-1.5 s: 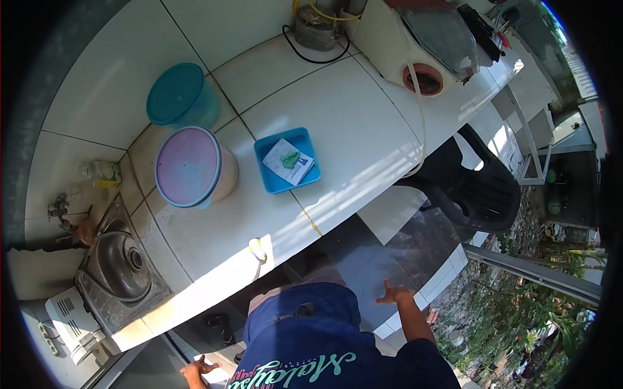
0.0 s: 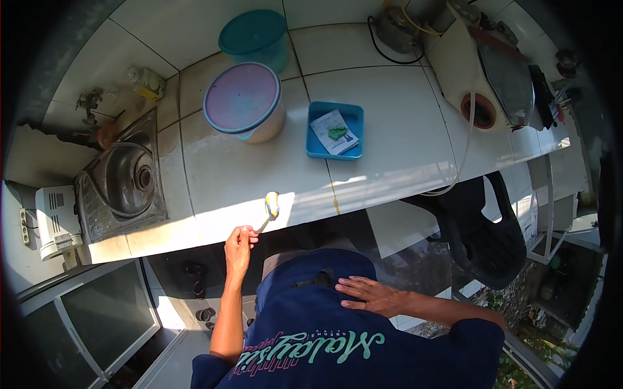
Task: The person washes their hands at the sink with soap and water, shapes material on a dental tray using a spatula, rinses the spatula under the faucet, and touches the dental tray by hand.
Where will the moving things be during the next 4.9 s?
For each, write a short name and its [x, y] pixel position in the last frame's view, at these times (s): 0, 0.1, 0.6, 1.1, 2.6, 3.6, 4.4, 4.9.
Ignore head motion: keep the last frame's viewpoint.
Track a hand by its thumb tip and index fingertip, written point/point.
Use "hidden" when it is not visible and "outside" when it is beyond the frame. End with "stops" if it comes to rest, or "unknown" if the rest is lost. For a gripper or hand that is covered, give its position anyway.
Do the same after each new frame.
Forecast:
yellow dental tray with blue impression material: [272, 206] [272, 206] [272, 207] [255, 210] [235, 223] stops
left hand: [245, 228]/[253, 231] [251, 222]/[256, 225] [259, 220]/[262, 223] [240, 233]/[250, 234] [219, 255]/[228, 261] [229, 267]/[239, 273] [239, 268]/[252, 274] [241, 267]/[253, 272]
right hand: [359, 305]/[339, 304] [359, 305]/[340, 304] [360, 305]/[340, 304] [361, 302]/[340, 304] [370, 298]/[337, 300] [281, 266]/[256, 244] [283, 255]/[264, 236] [280, 262]/[257, 237]

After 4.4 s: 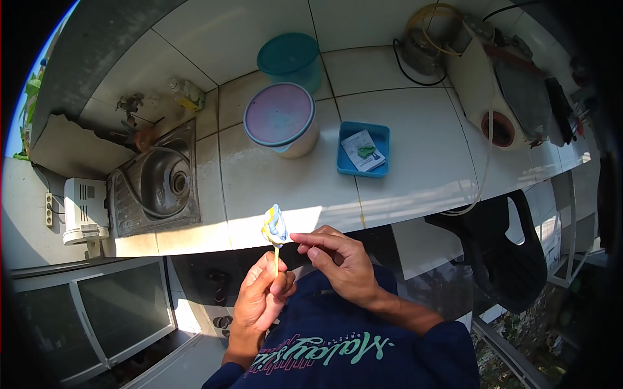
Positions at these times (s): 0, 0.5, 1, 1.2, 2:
right hand: [310, 253]/[295, 235] [306, 258]/[288, 235] [304, 262]/[286, 238] [304, 264]/[286, 238] [310, 265]/[299, 253]

